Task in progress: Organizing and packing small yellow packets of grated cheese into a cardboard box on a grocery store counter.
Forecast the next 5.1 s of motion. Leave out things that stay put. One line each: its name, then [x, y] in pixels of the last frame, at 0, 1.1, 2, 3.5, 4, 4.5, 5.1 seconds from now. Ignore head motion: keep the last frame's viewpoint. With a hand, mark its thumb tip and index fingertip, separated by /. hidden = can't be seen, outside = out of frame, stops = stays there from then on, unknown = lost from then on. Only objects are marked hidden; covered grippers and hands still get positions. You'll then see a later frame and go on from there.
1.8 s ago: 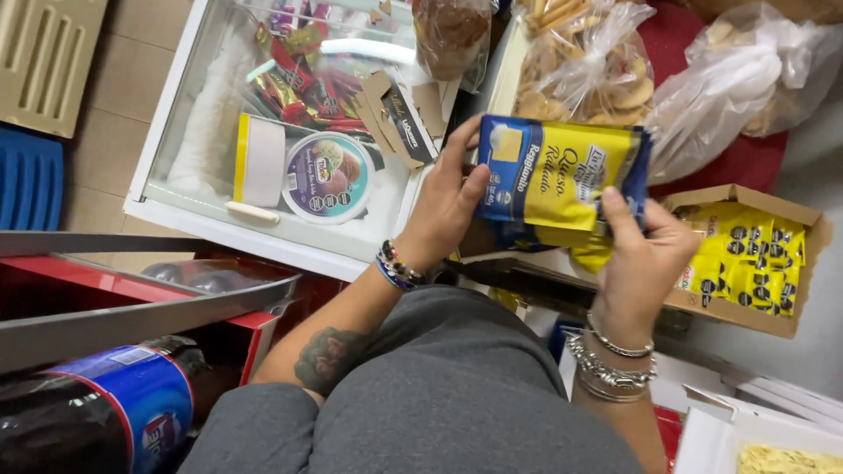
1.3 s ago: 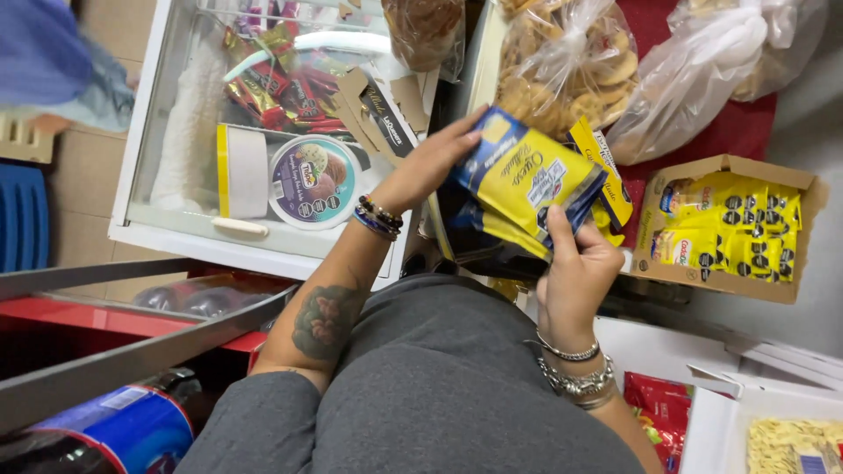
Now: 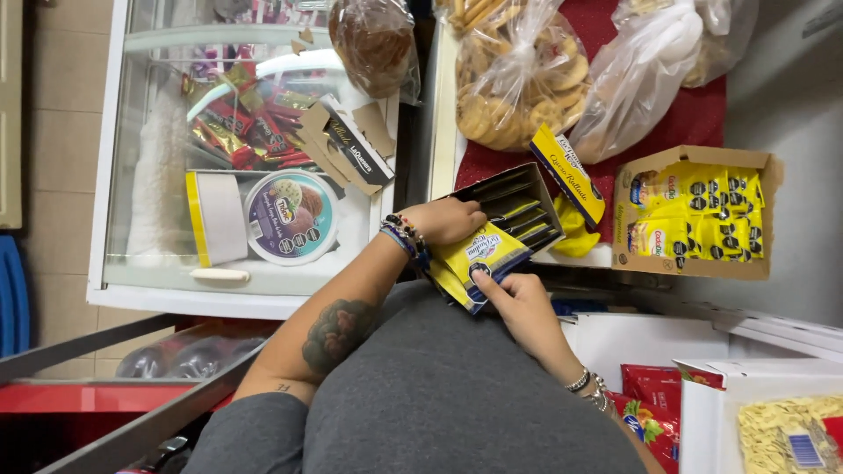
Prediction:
stack of yellow and blue grated cheese packets: [474, 261] [464, 237] hidden hidden hidden hidden hidden
yellow and blue grated cheese display box: [498, 224] [494, 223] [486, 228] [492, 247] [547, 206] [490, 208] [497, 198]
left hand: [482, 224]/[476, 228] [483, 230]/[472, 214] [447, 242]/[464, 208] [485, 197]/[470, 200] [490, 198]/[501, 195] [467, 237]/[459, 233] [451, 228]/[449, 253]
right hand: [481, 275]/[487, 303] [458, 285]/[452, 261] [457, 280]/[462, 276] [496, 280]/[499, 295] [582, 189]/[587, 207] [514, 171]/[505, 157] [515, 205]/[513, 200]

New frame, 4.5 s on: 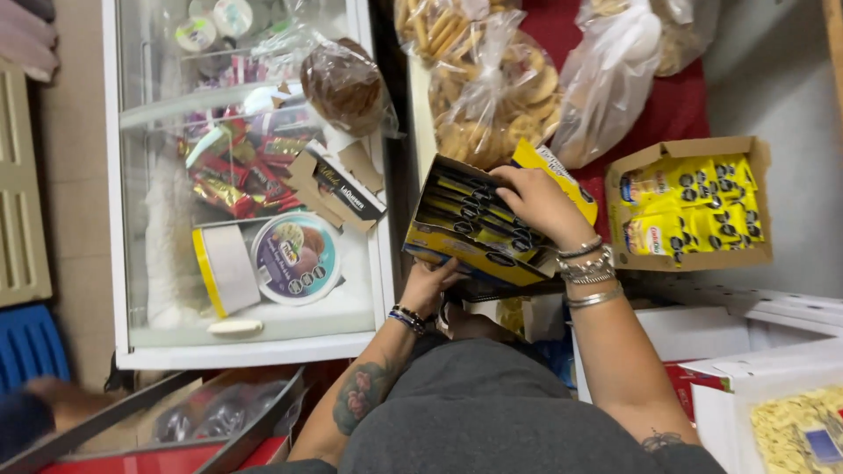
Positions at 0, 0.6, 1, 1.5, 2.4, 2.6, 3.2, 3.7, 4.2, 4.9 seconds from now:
yellow and blue grated cheese display box: [481, 226] [483, 209] [487, 205] [480, 221] [470, 230] [525, 218] outside outside outside outside
left hand: [465, 255]/[457, 250] [447, 249]/[449, 272] [430, 203]/[433, 192] [436, 220]/[424, 208] [405, 206]/[416, 207] [446, 180]/[458, 153] [783, 101]/[814, 43] outside [672, 182]/[668, 193] [522, 233]/[526, 233]
right hand: [498, 189]/[488, 175] [504, 222]/[501, 217] [502, 224]/[496, 223] [509, 280]/[517, 257] [538, 288]/[517, 273] [625, 307]/[619, 310] outside outside outside outside

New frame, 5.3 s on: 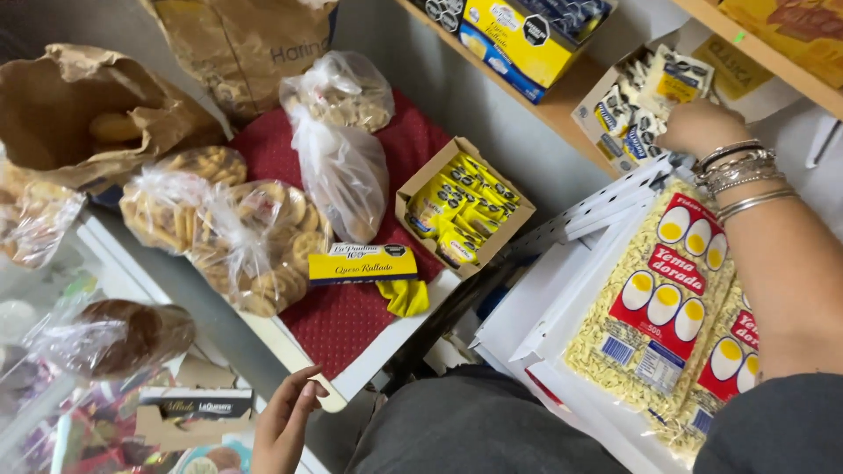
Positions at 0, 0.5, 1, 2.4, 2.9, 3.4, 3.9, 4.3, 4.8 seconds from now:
yellow Queso Rallado cardboard lid flap: [362, 263] [362, 263] [362, 263] [256, 418] [194, 410] [184, 413] stops
Hellmann's cardboard box of mayonnaise sachets: [645, 108] [645, 108] [645, 108] [645, 108] [645, 108] [645, 108] [661, 108] stops
left hand: [309, 384]/[322, 371] [358, 454]/[366, 432] outside [237, 430]/[241, 436] [190, 439]/[152, 453] [242, 373]/[243, 365] [256, 374]/[267, 367] [366, 306]/[367, 301] [413, 195]/[407, 186]
right hand: [654, 139]/[683, 134] [484, 235]/[489, 224] [408, 316]/[405, 323] [409, 379]/[412, 374] [519, 344]/[513, 349] [611, 288]/[578, 262] [718, 160]/[704, 151] [700, 150]/[701, 155] [703, 148]/[698, 160]

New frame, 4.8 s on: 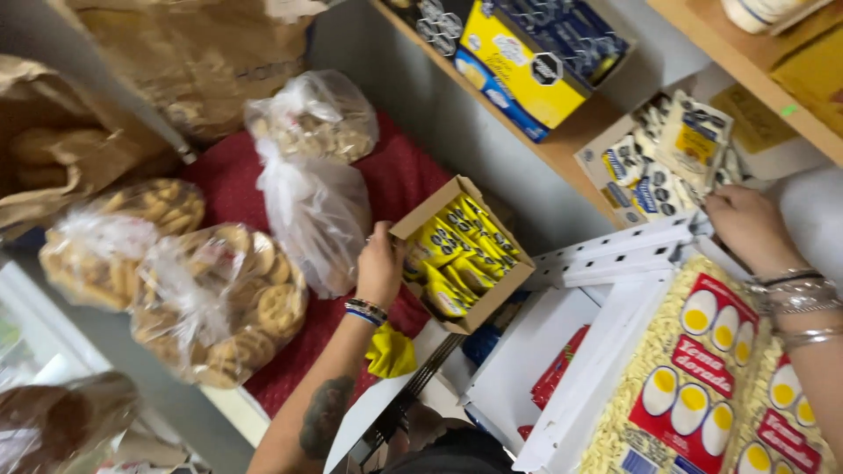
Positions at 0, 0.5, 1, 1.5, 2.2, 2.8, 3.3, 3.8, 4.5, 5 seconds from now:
Hellmann's cardboard box of mayonnaise sachets: [665, 155] [656, 160] [649, 160] [657, 158] [648, 164] [636, 167] [608, 187] [540, 223] [337, 414] [310, 396]
brown cardboard box of small yellow sachets: [461, 255] [448, 241] [455, 244] stops
left hand: [399, 241]/[392, 229] [401, 213]/[383, 193] [404, 326]/[408, 317] [351, 374]/[353, 368] [509, 233]/[501, 234] [570, 172]/[547, 192] [550, 185]/[545, 189] [458, 281]/[499, 260] outside/[294, 443] [235, 456]/[237, 462]
right hand: [714, 201]/[705, 211] [709, 187]/[718, 203] [635, 149]/[655, 137] [613, 120]/[637, 138] [601, 193]/[613, 201] [594, 203]/[611, 215] [601, 232]/[590, 239] [519, 334]/[537, 332] outside outside

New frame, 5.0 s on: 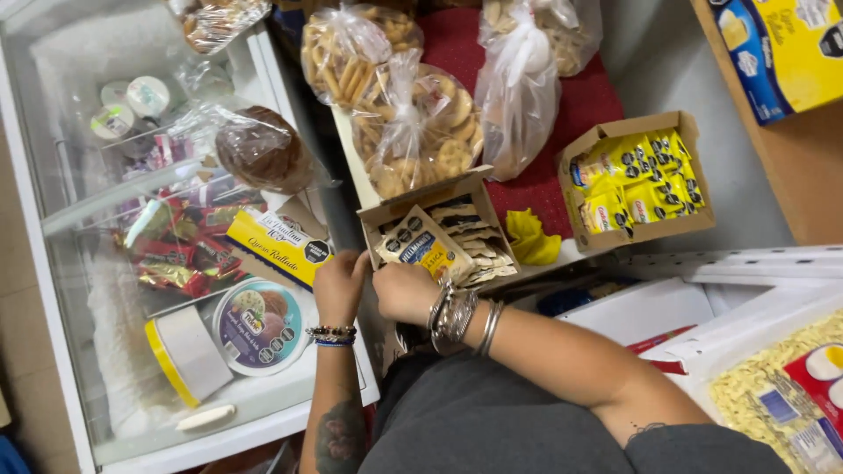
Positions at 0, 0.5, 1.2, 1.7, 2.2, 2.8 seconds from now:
yellow cloth: [531, 237] [531, 237] [544, 210] [483, 264] [455, 253] [441, 252]
Hellmann's cardboard box of mayonnaise sachets: [439, 244] [439, 251] [445, 269] stops
left hand: [371, 251]/[362, 261] [376, 264]/[379, 218] [468, 268]/[462, 234] [464, 276]/[464, 245] [406, 250]/[416, 221] [374, 259]/[392, 228]
right hand: [390, 295]/[390, 298] [532, 219]/[530, 218] [539, 226]/[563, 198] [491, 281]/[515, 244] [489, 304]/[491, 278] [508, 268]/[490, 217]

